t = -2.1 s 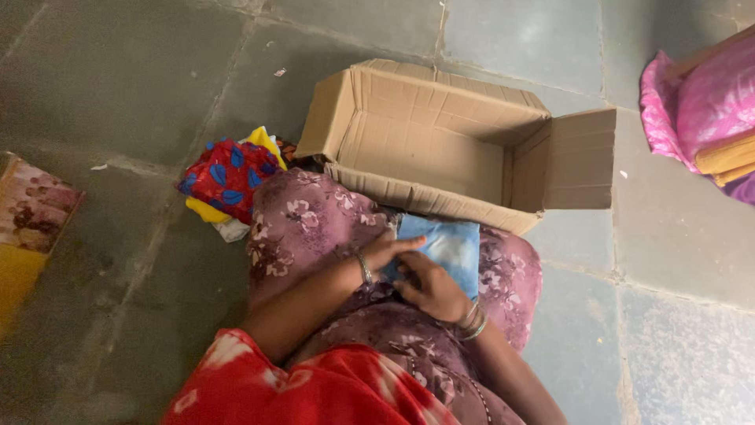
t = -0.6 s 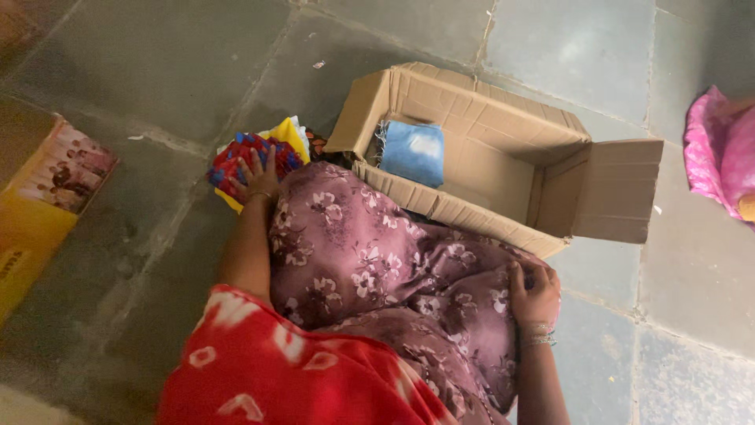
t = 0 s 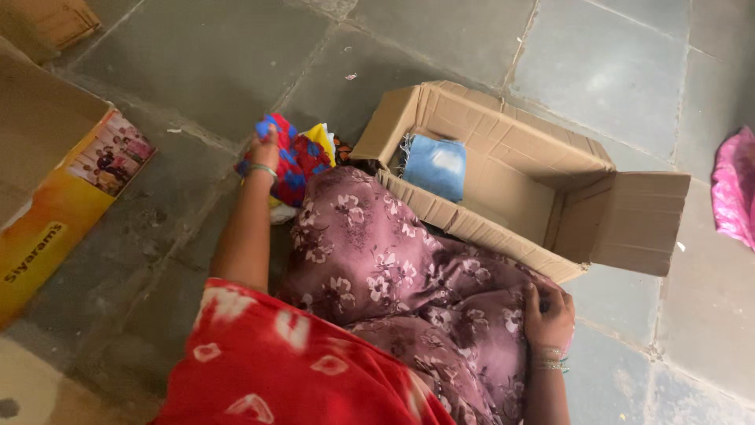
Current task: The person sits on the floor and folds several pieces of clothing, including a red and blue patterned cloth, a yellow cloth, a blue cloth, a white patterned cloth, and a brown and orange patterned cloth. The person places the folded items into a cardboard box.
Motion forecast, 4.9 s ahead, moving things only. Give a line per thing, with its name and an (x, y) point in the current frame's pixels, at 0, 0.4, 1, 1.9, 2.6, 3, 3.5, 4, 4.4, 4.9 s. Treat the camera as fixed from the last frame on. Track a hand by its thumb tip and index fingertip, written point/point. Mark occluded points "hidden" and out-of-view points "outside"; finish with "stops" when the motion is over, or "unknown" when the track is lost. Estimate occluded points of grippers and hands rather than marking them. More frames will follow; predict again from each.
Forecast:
red cloth with blue leaf pattern: (283, 157) (331, 68) (506, 261) (490, 296) (492, 284) (485, 285) (496, 283) (630, 264) outside (536, 217)
left hand: (273, 121)/(262, 122) (302, 42)/(312, 20) (443, 176)/(470, 174) (443, 282)/(465, 249) (462, 272)/(472, 258) (437, 282)/(465, 254) (445, 281)/(464, 262) (566, 258)/(625, 180) (662, 199)/(743, 83) (400, 174)/(433, 78)
right hand: (530, 286)/(538, 284) (527, 284)/(535, 286) (531, 286)/(537, 281) (510, 289)/(518, 272) (442, 310)/(502, 268) (542, 275)/(518, 256) (412, 356)/(408, 315) (420, 294)/(424, 257) (441, 222)/(468, 188) (567, 289)/(598, 258)

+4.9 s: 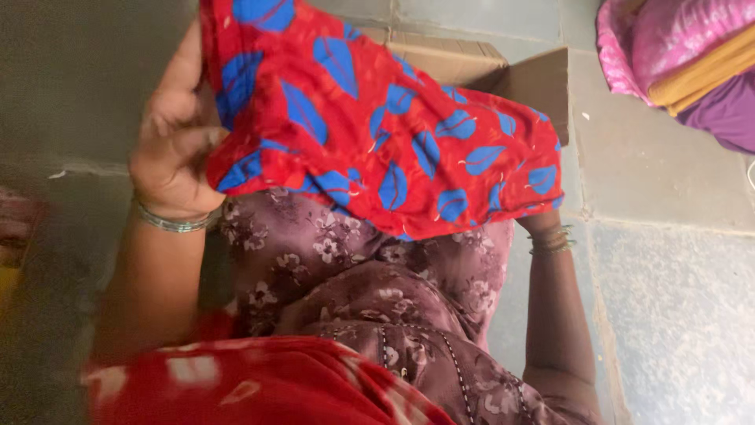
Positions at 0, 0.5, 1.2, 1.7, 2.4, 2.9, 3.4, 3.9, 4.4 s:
red cloth with blue leaf pattern: (389, 136) (380, 213) (386, 205) (348, 208) (334, 203) (340, 209) (298, 170) (249, 200) (278, 200)
left hand: (229, 142)/(223, 19) (262, 191)/(258, 175) (228, 166)/(220, 159) (283, 178)/(292, 163) (266, 181)/(243, 165) (297, 191)/(280, 182) (243, 142)/(264, 128) (163, 171)/(177, 150) (237, 183)/(228, 182)
right hand: (493, 192)/(509, 152) (530, 253)/(488, 243) (548, 215)/(529, 198) (429, 223)/(431, 177) (445, 213)/(461, 190) stops

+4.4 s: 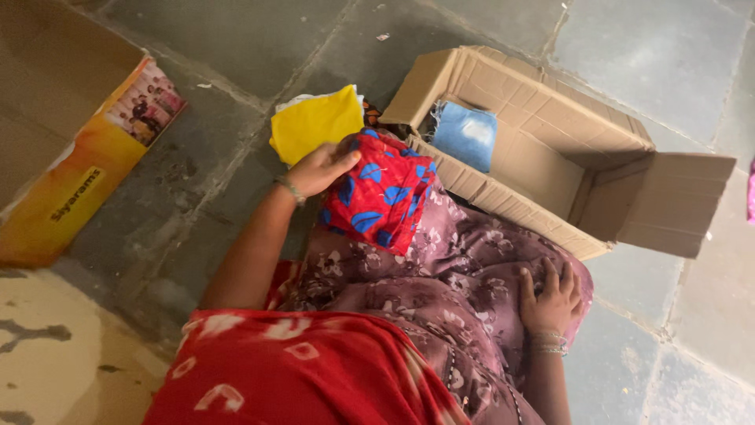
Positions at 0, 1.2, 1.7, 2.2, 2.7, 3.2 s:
red cloth with blue leaf pattern: (377, 191) (515, 154) stops
yellow cloth: (315, 123) (315, 123) (313, 134) (316, 107) (510, 228) (501, 245)
left hand: (358, 163)/(348, 158) (410, 91)/(406, 81) (329, 162)/(304, 137) (307, 102)/(298, 88) (467, 189)/(477, 177) (466, 211)/(469, 207)
right hand: (522, 274)/(545, 260) (538, 265)/(545, 257) (541, 263)/(548, 256) (538, 265)/(547, 258) (537, 259)/(547, 250) (548, 252)/(550, 243)

